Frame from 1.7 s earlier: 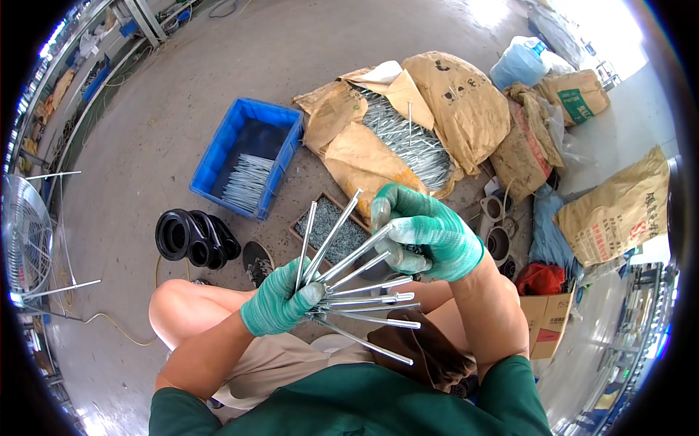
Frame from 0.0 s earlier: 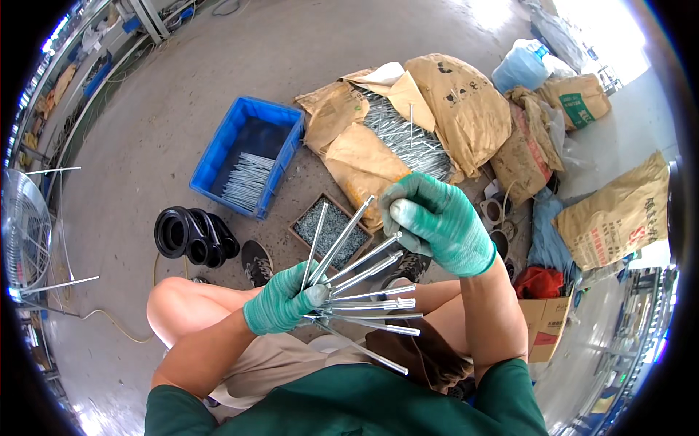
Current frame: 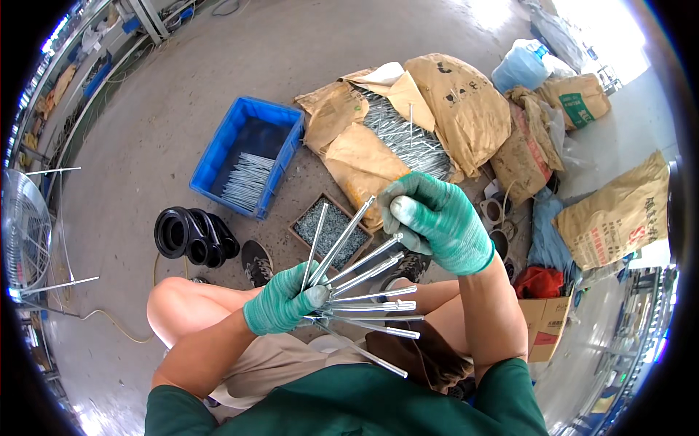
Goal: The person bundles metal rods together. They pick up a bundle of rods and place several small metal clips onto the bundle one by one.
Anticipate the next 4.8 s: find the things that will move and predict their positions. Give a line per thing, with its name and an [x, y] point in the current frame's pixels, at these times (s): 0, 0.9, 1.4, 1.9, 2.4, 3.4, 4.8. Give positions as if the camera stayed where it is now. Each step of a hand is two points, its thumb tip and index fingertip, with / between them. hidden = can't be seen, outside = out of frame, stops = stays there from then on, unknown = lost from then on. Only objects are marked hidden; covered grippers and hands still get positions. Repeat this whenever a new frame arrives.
bundle of long silver metal rods: [347, 291] [347, 297] [349, 302] [350, 301] [351, 301] [352, 306] [345, 292]
left hand: [324, 294]/[325, 290] [320, 296]/[328, 297] [320, 301]/[329, 300] [323, 301]/[330, 303] [321, 299]/[331, 301] [326, 305]/[335, 307] [318, 292]/[330, 296]
right hand: [399, 201]/[386, 202] [397, 196]/[378, 202] [397, 194]/[386, 200] [410, 192]/[393, 201] [407, 215]/[390, 212] [406, 228]/[392, 215] [379, 207]/[365, 210]

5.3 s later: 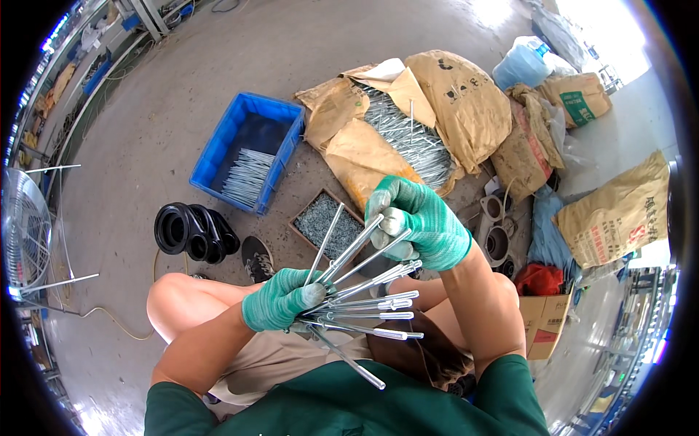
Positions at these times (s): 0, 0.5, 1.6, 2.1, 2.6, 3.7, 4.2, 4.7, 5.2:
bundle of long silver metal rods: [349, 292] [352, 297] [360, 304] [365, 308] [364, 306] [320, 207] [334, 217] [339, 221] [339, 223]
left hand: [319, 290]/[334, 296] [322, 300]/[335, 302] [336, 306]/[343, 311] [339, 315]/[342, 318] [336, 310]/[337, 316] [298, 237]/[312, 230] [306, 241]/[324, 239] [311, 241]/[325, 241] [313, 247]/[326, 237]
right hand: [388, 215]/[371, 208] [387, 190]/[371, 211] [375, 202]/[356, 208] [361, 212]/[350, 234] [355, 193]/[341, 230] [382, 243]/[347, 170] [391, 156]/[372, 136] [374, 199]/[356, 174] [388, 185]/[379, 166]

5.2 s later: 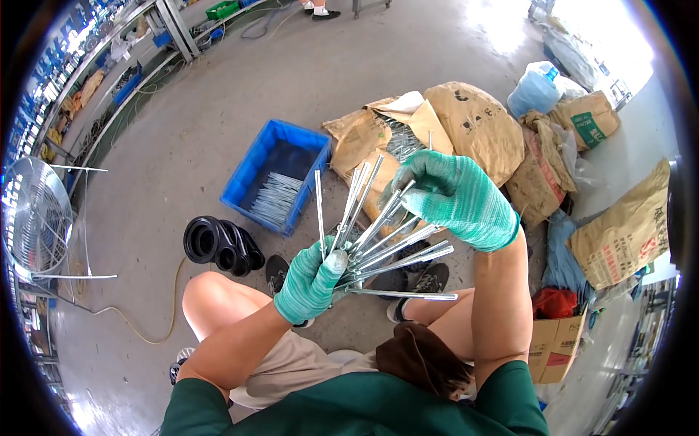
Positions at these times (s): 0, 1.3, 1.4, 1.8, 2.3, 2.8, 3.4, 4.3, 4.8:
bundle of long silver metal rods: [365, 238] [346, 210] [342, 205] [338, 200] [367, 222] [385, 217] [379, 229] [353, 161] [294, 159]
left hand: [342, 256]/[353, 250] [322, 223]/[336, 221] [317, 222]/[333, 220] [321, 220]/[333, 210] [379, 271]/[379, 257] [288, 201]/[360, 196] [286, 200]/[359, 203] [322, 229]/[321, 204] [236, 227]/[241, 231]
right hand: [407, 202]/[400, 187] [397, 228]/[379, 185] [398, 209]/[379, 177] [368, 241]/[352, 182] [354, 234]/[334, 216] [366, 195]/[364, 192] [351, 231]/[356, 211] [342, 123]/[351, 143] [276, 164]/[284, 159]

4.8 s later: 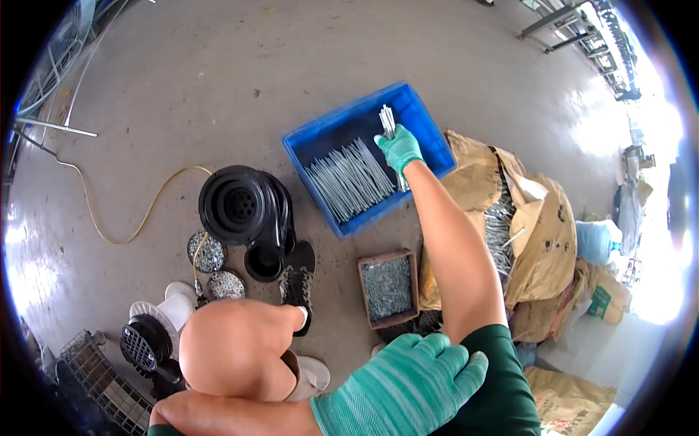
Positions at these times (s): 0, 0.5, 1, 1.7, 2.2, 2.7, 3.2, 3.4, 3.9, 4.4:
bundle of long silver metal rods: [394, 147] [372, 166] [370, 166] hidden hidden hidden hidden hidden hidden hidden
left hand: [388, 374]/[376, 359] [252, 267]/[305, 251] [311, 335]/[304, 321] [454, 364]/[469, 327] [458, 380]/[472, 356] [450, 384]/[460, 366] [450, 386]/[460, 361] [445, 388]/[457, 364] [460, 392]/[469, 368] [455, 402]/[465, 378]
right hand: [371, 137]/[382, 137] [379, 165]/[379, 161] [381, 164]/[383, 158] [389, 167]/[386, 165] [484, 283]/[479, 273] [470, 284]/[469, 274] [470, 287]/[469, 275] [472, 285]/[469, 274] [479, 269]/[478, 267] [494, 280]/[496, 278]

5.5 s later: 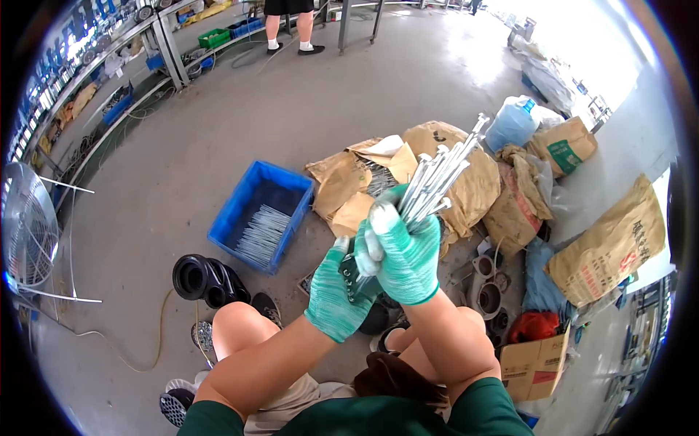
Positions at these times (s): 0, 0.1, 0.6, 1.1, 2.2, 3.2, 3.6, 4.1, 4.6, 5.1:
bundle of long silver metal rods: [421, 202] [413, 206] [384, 245] [362, 281] [362, 276] [366, 268] [369, 270] [390, 266] [377, 277] [383, 291]
left hand: [343, 240]/[370, 238] [346, 238]/[369, 233] [353, 233]/[373, 225] [348, 233]/[372, 228] [369, 290]/[374, 281] [370, 285]/[374, 282] [372, 285]/[374, 285] [375, 290]/[381, 289] [378, 301]/[381, 301] [378, 305]/[381, 309]
right hand: [378, 206]/[380, 210] [374, 214]/[376, 218] [349, 259]/[358, 244] [332, 302]/[329, 268] [387, 257]/[367, 231] [398, 229]/[356, 229] [401, 227]/[367, 227] [480, 188]/[459, 193] [381, 290]/[378, 273] [491, 180]/[474, 187]

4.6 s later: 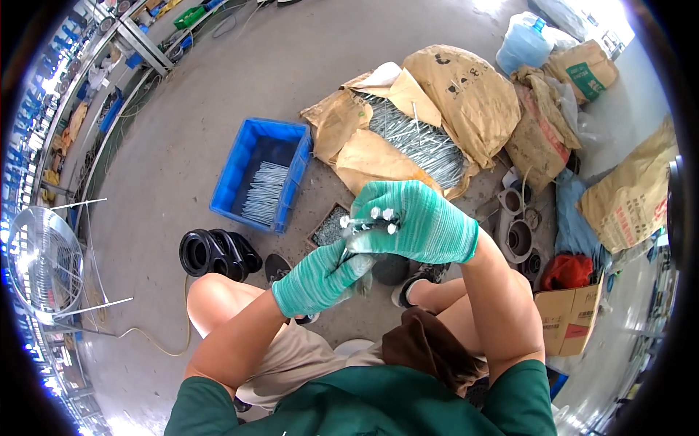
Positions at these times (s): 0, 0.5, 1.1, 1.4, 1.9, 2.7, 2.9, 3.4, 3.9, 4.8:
bundle of long silver metal rods: [360, 231] [367, 249] [317, 235] [296, 234] [355, 225] [352, 216] [350, 214] [346, 215] [348, 223] [250, 189]
left hand: [365, 261]/[375, 258] [367, 266]/[375, 269] [300, 213]/[322, 207] [287, 194]/[305, 197] [338, 249]/[365, 235] [302, 218]/[328, 217] [296, 207]/[321, 208] [267, 206]/[318, 200] [300, 213]/[342, 224] [259, 220]/[277, 216]
right hand: [362, 250]/[359, 227] [497, 89]/[475, 100] [297, 300]/[285, 279] [320, 274]/[301, 213] [332, 204]/[324, 211] [328, 194]/[315, 154] [339, 218]/[316, 166] [327, 207]/[312, 153] [329, 189]/[331, 191] [352, 249]/[345, 236]

